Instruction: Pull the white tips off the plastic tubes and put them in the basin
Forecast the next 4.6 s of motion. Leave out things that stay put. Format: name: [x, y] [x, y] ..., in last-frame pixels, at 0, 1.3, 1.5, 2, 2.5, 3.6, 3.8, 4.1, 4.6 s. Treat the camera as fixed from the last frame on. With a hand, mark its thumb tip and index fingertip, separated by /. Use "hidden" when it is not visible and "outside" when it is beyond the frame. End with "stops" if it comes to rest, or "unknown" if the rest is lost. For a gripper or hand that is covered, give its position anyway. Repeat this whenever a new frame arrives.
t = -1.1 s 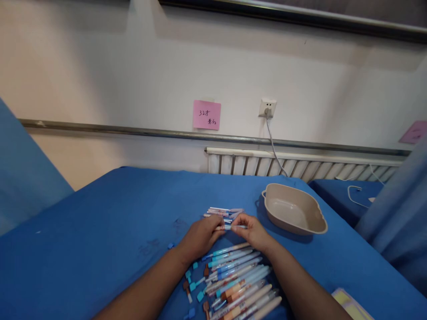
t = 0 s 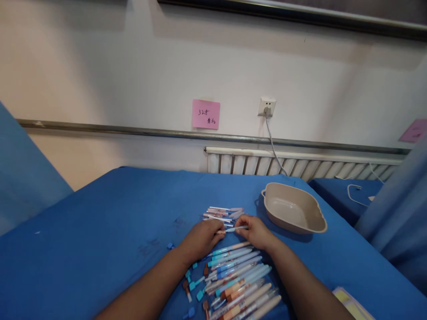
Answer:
pastel pen with pale blue cap: [227, 231] [211, 232] [211, 232] hidden hidden hidden hidden hidden hidden
teal pen with blue top and peach cap: [228, 249] [221, 255] [221, 253] [220, 239] [221, 239] [221, 244] [220, 245] [219, 240] [222, 232]
left hand: [223, 235]/[223, 235] [192, 239]/[195, 235] [187, 242]/[191, 237] [214, 245]/[218, 232] [218, 241]/[221, 239] [220, 246]/[219, 245] [221, 248]/[219, 247] [215, 238]/[214, 243] [215, 243]/[220, 232]
right hand: [237, 231]/[236, 230] [232, 255]/[231, 250] [232, 250]/[231, 247] [230, 239]/[225, 240] [229, 242]/[223, 241] [225, 246]/[224, 246] [224, 247]/[223, 247] [230, 241]/[228, 241] [237, 234]/[234, 233]

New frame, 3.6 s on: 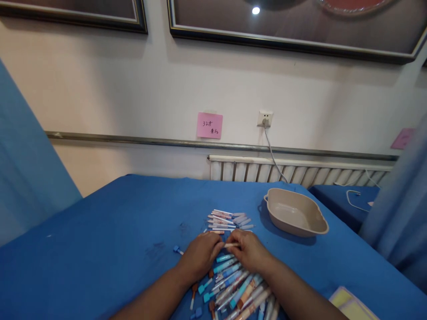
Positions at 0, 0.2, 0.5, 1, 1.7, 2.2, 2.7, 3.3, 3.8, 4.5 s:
teal pen with blue top and peach cap: [226, 244] [225, 245] [224, 241] [226, 233] [219, 232] [223, 231] [223, 231] hidden hidden hidden
light blue pen with turquoise top: [230, 257] [230, 257] [230, 257] [230, 257] [230, 257] [230, 257] [231, 240] [227, 244] [228, 245] [229, 241]
left hand: [225, 247]/[224, 247] [226, 249]/[224, 248] [220, 239]/[219, 245] [220, 245]/[224, 234] [213, 235]/[215, 235] [224, 254]/[226, 248] [221, 244]/[226, 240] [227, 249]/[225, 242] [225, 249]/[224, 247] [221, 244]/[218, 248]
right hand: [230, 248]/[228, 248] [229, 248]/[228, 249] [234, 243]/[232, 243] [241, 237]/[238, 236] [246, 234]/[242, 229] [243, 251]/[240, 242] [238, 246]/[234, 245] [232, 249]/[229, 248] [232, 249]/[230, 248] [242, 242]/[238, 239]

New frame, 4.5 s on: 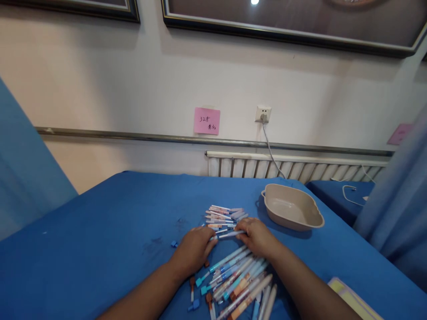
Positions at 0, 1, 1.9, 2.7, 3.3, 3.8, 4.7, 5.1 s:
light blue pen with turquoise top: [225, 236] [216, 233] hidden hidden hidden hidden hidden hidden
turquoise pen with pale blue cap: [228, 259] [228, 259] [226, 244] [224, 244] [225, 243] [224, 239] [223, 232] [220, 232]
left hand: [218, 239]/[215, 243] [212, 233]/[214, 229] [225, 251]/[226, 246] [225, 249]/[223, 242] [223, 248]/[219, 251] unknown
right hand: [238, 237]/[235, 234] [241, 239]/[238, 230] [232, 248]/[229, 243] [230, 249]/[228, 245] [229, 248]/[228, 246] [244, 238]/[240, 235] [245, 239]/[242, 236] [242, 246]/[241, 239]

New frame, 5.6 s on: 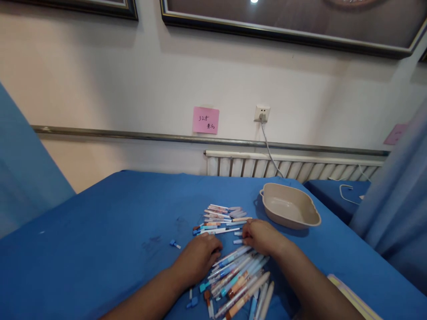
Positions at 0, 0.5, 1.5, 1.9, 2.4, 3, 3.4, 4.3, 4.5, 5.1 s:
pink patterned pen: [230, 257] [230, 257] [225, 232] [222, 238] [224, 239] [224, 241] [224, 241] [223, 240] [222, 237] [221, 242]
left hand: [219, 254]/[222, 253] [222, 252]/[222, 252] [219, 241]/[220, 233] [221, 242]/[219, 241] [221, 242]/[221, 238] [222, 247]/[219, 245] [221, 242]/[218, 246] [220, 242]/[214, 249] [216, 237]/[211, 245] [216, 244]/[214, 248]
right hand: [246, 242]/[244, 240] [247, 220]/[247, 223] [234, 236]/[232, 242] [229, 243]/[231, 245] [230, 243]/[229, 244] [230, 244]/[227, 244] [230, 245]/[229, 244] [233, 242]/[231, 241] [240, 237]/[236, 236] [233, 243]/[229, 242]

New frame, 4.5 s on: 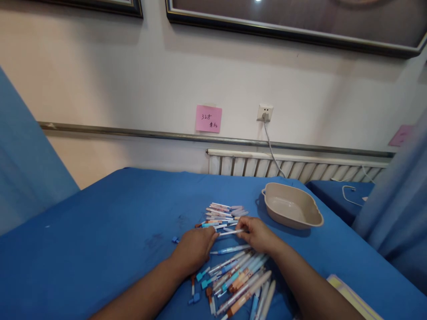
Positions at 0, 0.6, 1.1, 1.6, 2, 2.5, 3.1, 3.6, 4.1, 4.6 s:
pink patterned pen: [223, 235] [223, 239] [219, 235] [219, 230] [219, 227] [206, 231] [206, 231] hidden hidden hidden
blue patterned pen: [230, 250] [230, 250] [230, 250] [230, 250] [230, 250] [230, 280] [231, 271] [234, 252] [223, 248] [220, 251]
left hand: [218, 235]/[213, 242] [218, 242]/[216, 246] [212, 239]/[213, 238] [213, 232]/[212, 238] [209, 227]/[212, 228] [170, 243]/[174, 237] [204, 294]/[208, 243] [212, 265]/[211, 230] [209, 249]/[212, 228] [217, 244]/[218, 247]
right hand: [241, 235]/[238, 234] [235, 241]/[231, 240] [237, 236]/[234, 232] [238, 232]/[236, 231] [241, 226]/[238, 226] [238, 250]/[235, 244] [236, 252]/[236, 245] [237, 248]/[239, 247] [233, 241]/[228, 242] [228, 245]/[225, 244]

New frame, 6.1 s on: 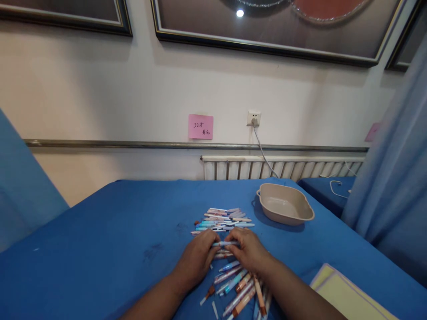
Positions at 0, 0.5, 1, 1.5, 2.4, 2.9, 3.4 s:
blue patterned pen: [225, 244] [226, 241] [225, 240] [214, 235] stops
left hand: [220, 247]/[220, 245] [218, 244]/[217, 249] [218, 244]/[218, 242] [209, 237]/[210, 224] [225, 257]/[226, 255] [225, 262]/[224, 257] [223, 252]/[224, 250]
right hand: [228, 246]/[227, 245] [231, 245]/[229, 243] [234, 244]/[231, 241] [242, 235]/[238, 231] [237, 248]/[235, 246] [239, 239]/[234, 237] [236, 254]/[233, 250]

